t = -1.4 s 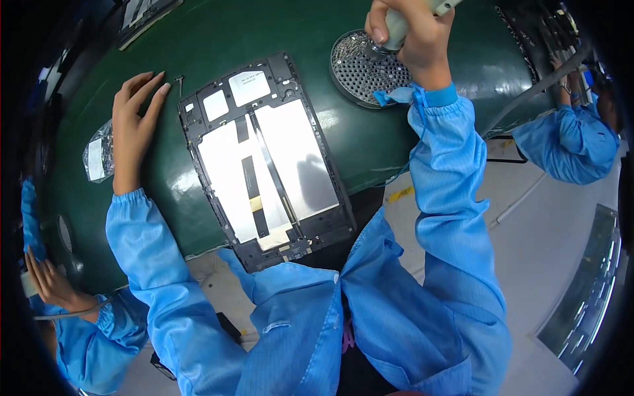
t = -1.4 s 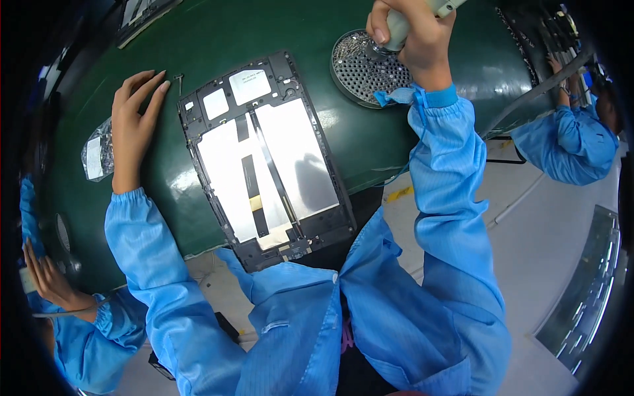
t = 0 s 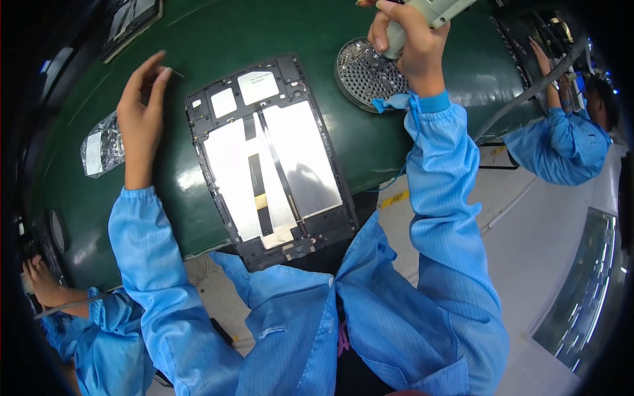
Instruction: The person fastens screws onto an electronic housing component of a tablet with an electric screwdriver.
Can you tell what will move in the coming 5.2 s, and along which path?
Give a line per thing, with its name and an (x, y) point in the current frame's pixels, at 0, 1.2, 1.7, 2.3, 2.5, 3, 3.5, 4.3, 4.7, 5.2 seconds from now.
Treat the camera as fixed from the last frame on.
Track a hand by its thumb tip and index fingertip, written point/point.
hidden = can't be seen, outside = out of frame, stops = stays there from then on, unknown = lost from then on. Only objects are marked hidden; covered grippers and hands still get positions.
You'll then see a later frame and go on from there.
electric screwdriver: (421, 15) outside (167, 65) (173, 83) (176, 81) (182, 88) (177, 104) (177, 92) outside outside
black tablet housing with silver panels: (270, 163) (270, 163) (270, 163) (270, 163) (270, 163) (270, 163) (270, 163) (270, 163) (275, 170) outside
small metal bracket: (174, 72) (186, 71) (208, 83) (213, 85) (205, 90) hidden hidden hidden hidden hidden
left hand: (166, 75)/(166, 63) (171, 82)/(177, 74) (190, 97)/(193, 90) (195, 97)/(196, 93) (190, 98)/(196, 96) (187, 100)/(192, 94) (187, 99)/(191, 96) (138, 136)/(153, 129) (254, 243)/(280, 223) outside
right hand: (386, 2)/outside outside (121, 21)/(120, 32) (127, 38)/(125, 45) (129, 38)/(128, 41) (133, 36)/(133, 43) (120, 51)/(129, 65) (128, 51)/(132, 60) outside outside

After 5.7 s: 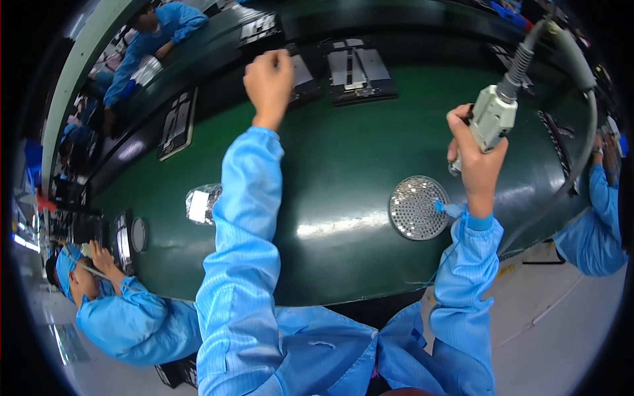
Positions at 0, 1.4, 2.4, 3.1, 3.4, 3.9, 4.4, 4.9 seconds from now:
electric screwdriver: (487, 121) (457, 127) (454, 170) (454, 159) (452, 161) (450, 164) (456, 159) (282, 195)
black tablet housing with silver panels: (300, 75) (320, 256) (333, 259) stops
small metal bracket: hidden hidden hidden (242, 172) (236, 167) (246, 173) (256, 176) (291, 192)
left hand: (291, 55)/(281, 60) (291, 263)/(271, 237) (233, 182)/(229, 167) (241, 184)/(241, 171) (243, 185)/(241, 171) (241, 183)/(241, 169) (253, 185)/(255, 174) (278, 194)/(282, 189)
right hand: (451, 116)/(455, 113) (438, 110)/(432, 106) (419, 162)/(411, 155) (422, 151)/(416, 147) (421, 152)/(415, 147) (421, 151)/(415, 149) (418, 149)/(411, 140) (248, 159)/(247, 154)

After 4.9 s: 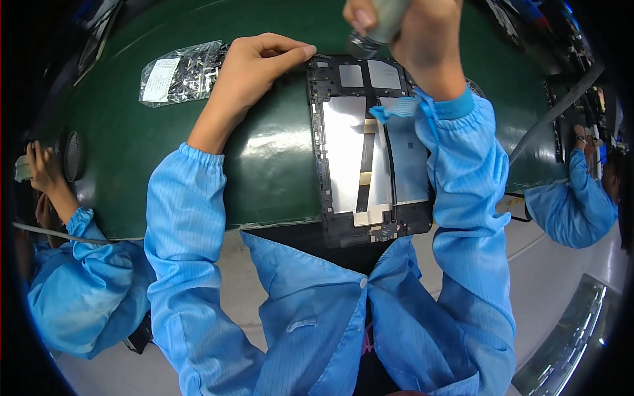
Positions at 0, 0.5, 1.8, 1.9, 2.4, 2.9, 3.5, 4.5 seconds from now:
electric screwdriver: (384, 18) (348, 22) (321, 48) (317, 50) (310, 42) outside (548, 55) (497, 14)
black tablet housing with silver panels: (369, 150) (369, 150) (369, 150) (369, 150) (369, 150) (369, 150) (368, 132) hidden
left hand: (307, 51)/(305, 51) (316, 57)/(309, 52) (313, 53)/(313, 57) (312, 52)/(311, 56) (288, 48)/(292, 45) (307, 226)/(340, 215) (318, 189)/(308, 174) outside
right hand: outside outside outside outside outside outside (521, 33)/(514, 25) (491, 24)/(498, 19)

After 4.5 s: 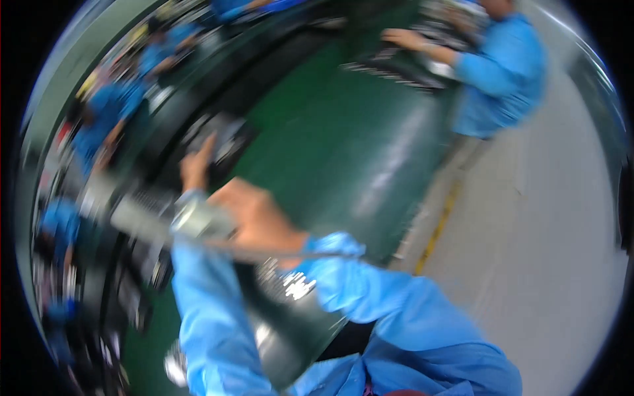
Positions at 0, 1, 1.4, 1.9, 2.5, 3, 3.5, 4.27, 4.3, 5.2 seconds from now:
electric screwdriver: (193, 220) (214, 171) (221, 188) (220, 213) (253, 254) (258, 261) (261, 266) (257, 260) (255, 260) (190, 347)
black tablet housing with silver panels: (216, 142) (214, 307) (261, 360) (268, 350) stops
small metal bracket: hidden hidden hidden hidden hidden hidden hidden (179, 328) (180, 327) (211, 317)
left hand: (201, 147)/(191, 162) (178, 322)/(160, 309) (248, 371)/(223, 361) (182, 342)/(177, 340) (157, 340)/(152, 333) (160, 343)/(154, 337) (168, 343)/(159, 336) (181, 337)/(174, 328) (182, 336)/(176, 326) (208, 326)/(207, 318)
right hand: (199, 245)/(200, 215) (220, 209)/(224, 192) (203, 211)/(205, 205) (205, 231)/(205, 222) (231, 264)/(224, 256) (230, 261)/(227, 255) (230, 263)/(233, 259) (229, 263)/(224, 253) (228, 263)/(223, 254) (153, 343)/(155, 341)

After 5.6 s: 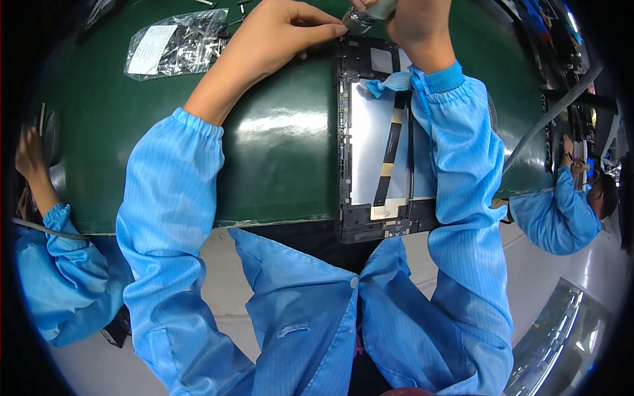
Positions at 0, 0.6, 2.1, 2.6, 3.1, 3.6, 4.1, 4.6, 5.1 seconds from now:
electric screwdriver: (374, 10) (369, 20) outside outside (555, 60) (546, 61) (542, 62) (534, 56) (521, 38)
black tablet housing with silver panels: (386, 141) (386, 141) (386, 141) (386, 141) (388, 133) (384, 174) outside outside outside
left hand: (331, 31)/(331, 29) (343, 28)/(339, 35) (277, 29)/(280, 29) (279, 58)/(283, 72) (324, 192)/(352, 188) (347, 221)/(342, 204) outside outside outside
right hand: outside outside outside outside (532, 39)/(523, 28) (524, 42)/(516, 31) (520, 42)/(515, 36) (513, 39)/(510, 33) (509, 35)/(510, 35)

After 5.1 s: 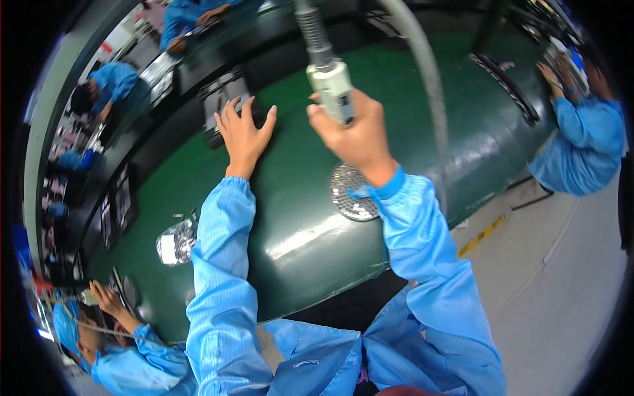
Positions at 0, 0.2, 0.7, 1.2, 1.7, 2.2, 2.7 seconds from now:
electric screwdriver: (332, 91) (333, 92) (353, 101) (379, 125) (379, 129) (376, 134) (376, 137)
left hand: (275, 113)/(252, 100) (303, 130)/(294, 118) (309, 140)/(304, 140) (311, 137)/(305, 134) (309, 139)/(303, 143) stops
right hand: (315, 110)/(323, 101) (318, 108)/(323, 99) (327, 125)/(323, 126) (347, 140)/(334, 137) (346, 138)/(338, 138) (345, 136)/(339, 137) (346, 142)/(336, 133)

